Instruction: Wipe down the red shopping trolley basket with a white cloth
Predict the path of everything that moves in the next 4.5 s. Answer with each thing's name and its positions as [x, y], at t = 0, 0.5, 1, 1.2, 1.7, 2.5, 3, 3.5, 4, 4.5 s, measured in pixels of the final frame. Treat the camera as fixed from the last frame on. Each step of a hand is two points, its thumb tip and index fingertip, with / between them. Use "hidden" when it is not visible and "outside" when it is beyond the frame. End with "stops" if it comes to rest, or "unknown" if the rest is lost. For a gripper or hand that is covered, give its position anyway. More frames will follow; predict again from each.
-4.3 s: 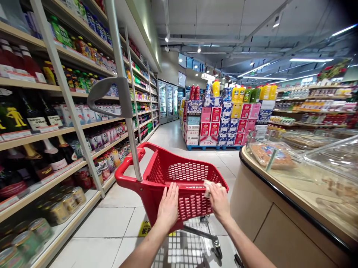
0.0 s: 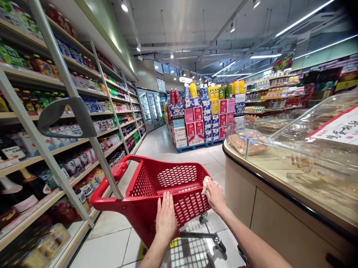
white cloth: [206, 183] [195, 186] [194, 188] [195, 188] [187, 190] [200, 189] [187, 192] [172, 197] [182, 194] [177, 197]
left hand: [170, 215]/[170, 196] [171, 216]/[171, 196] [171, 217]/[171, 197] [171, 216]/[171, 197] [171, 213]/[173, 195] [168, 215]/[168, 195] [161, 216]/[161, 197] [151, 217]/[151, 197] [146, 218]/[147, 198] [152, 216]/[150, 198]
right hand: [203, 192]/[201, 184] [197, 197]/[194, 187] [196, 199]/[192, 189] [195, 199]/[192, 189] [188, 200]/[185, 190] [197, 198]/[195, 187] [185, 201]/[183, 189] [176, 206]/[173, 194] [178, 202]/[176, 191] [174, 204]/[170, 194]

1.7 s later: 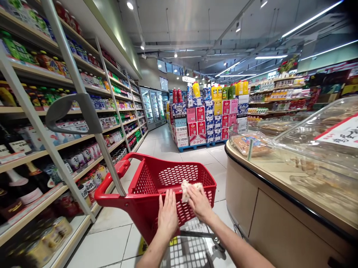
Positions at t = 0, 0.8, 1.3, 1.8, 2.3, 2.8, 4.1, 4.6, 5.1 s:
red shopping trolley: [165, 194] [165, 194] [166, 193] [164, 196] [166, 196] [168, 198] [179, 191] [186, 185] [180, 187]
white cloth: [189, 189] [203, 189] [190, 191] [175, 195] [185, 193] [179, 196] [185, 188] [204, 180] [192, 177]
left hand: [174, 211]/[175, 194] [170, 213]/[171, 194] [164, 213]/[164, 195] [154, 214]/[154, 195] [149, 214]/[150, 195] [154, 214]/[153, 196] [165, 196]/[164, 184] [173, 183]/[168, 172] [168, 192]/[164, 174]
right hand: [191, 199]/[187, 189] [199, 198]/[197, 187] [187, 200]/[186, 189] [179, 205]/[175, 193] [180, 200]/[178, 189] [176, 202]/[173, 193] [185, 200]/[180, 195] [203, 182]/[198, 176] [194, 183]/[191, 173]

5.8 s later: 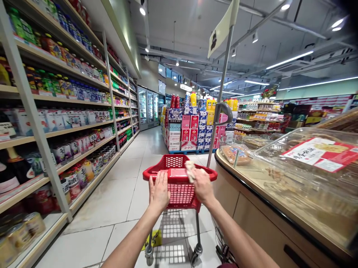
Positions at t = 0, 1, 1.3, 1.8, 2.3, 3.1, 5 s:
red shopping trolley: [179, 183] [178, 183] [179, 180] [179, 183] [174, 181] [169, 185] [169, 190]
white cloth: [191, 170] [185, 169] [198, 169] [182, 168] [180, 168] [161, 170] hidden
left hand: [168, 190]/[168, 173] [171, 193]/[170, 174] [171, 192]/[170, 174] [171, 193]/[171, 175] [191, 176]/[189, 166] [167, 172]/[166, 169] unknown
right hand: [194, 179]/[190, 171] [187, 180]/[184, 171] [193, 176]/[191, 169] [186, 177]/[182, 170] [194, 177]/[189, 168] [190, 182]/[186, 172] [189, 188]/[187, 176]

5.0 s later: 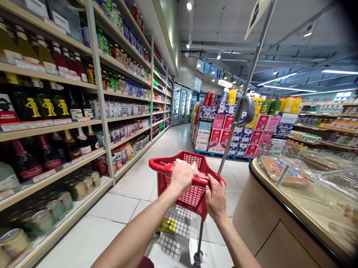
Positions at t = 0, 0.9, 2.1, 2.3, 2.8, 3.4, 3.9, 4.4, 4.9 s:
red shopping trolley: [187, 183] [185, 183] [184, 181] [185, 182] [185, 181] [187, 181] [186, 181] [184, 179] [172, 182]
white cloth: hidden [194, 171] [182, 164] [191, 168] [191, 167] [186, 166] [178, 165] [198, 181] [193, 181]
right hand: [209, 188]/[208, 175] [207, 186]/[207, 175] [205, 185]/[204, 174] [206, 185]/[205, 174] [206, 186]/[205, 174] [207, 186]/[207, 175] [212, 184]/[211, 174] [218, 180]/[214, 174] [217, 184]/[210, 179]

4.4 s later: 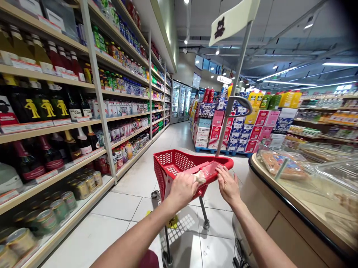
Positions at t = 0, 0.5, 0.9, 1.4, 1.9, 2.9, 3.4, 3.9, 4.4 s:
red shopping trolley: [185, 175] [173, 178] [169, 183] [174, 188] [179, 193] [182, 192] stops
white cloth: [199, 177] [194, 177] [187, 177] [185, 185] [182, 191] [160, 188] [169, 189] [152, 187] [169, 189]
left hand: [198, 183]/[196, 184] [197, 181]/[199, 177] [191, 181]/[194, 176] [184, 188]/[187, 181] [173, 192]/[176, 189] [156, 193]/[162, 184] [159, 193]/[164, 184] [155, 189]/[160, 182] [161, 191]/[166, 183]
right hand: [218, 176]/[214, 170] [217, 179]/[210, 175] [215, 180]/[209, 175] [217, 186]/[213, 181] [209, 194]/[205, 186] [200, 199]/[197, 189] [198, 202]/[195, 190] [195, 202]/[192, 191] [202, 199]/[199, 188]

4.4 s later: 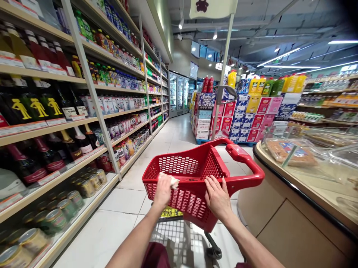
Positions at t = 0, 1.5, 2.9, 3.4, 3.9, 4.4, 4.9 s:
red shopping trolley: [189, 183] [191, 178] [195, 180] stops
white cloth: [173, 182] [184, 179] [254, 165] [242, 174] [217, 191] [194, 196] [170, 202]
left hand: [165, 185]/[170, 177] [179, 191]/[179, 177] [189, 196]/[188, 178] [188, 196]/[186, 178] [184, 197]/[187, 179] [167, 195]/[171, 179] [146, 195]/[153, 181]
right hand: [208, 190]/[204, 180] [186, 185]/[182, 178] [246, 176]/[241, 171] [240, 189]/[235, 184] [222, 196]/[215, 189] [194, 201]/[189, 198] [166, 203]/[162, 205]

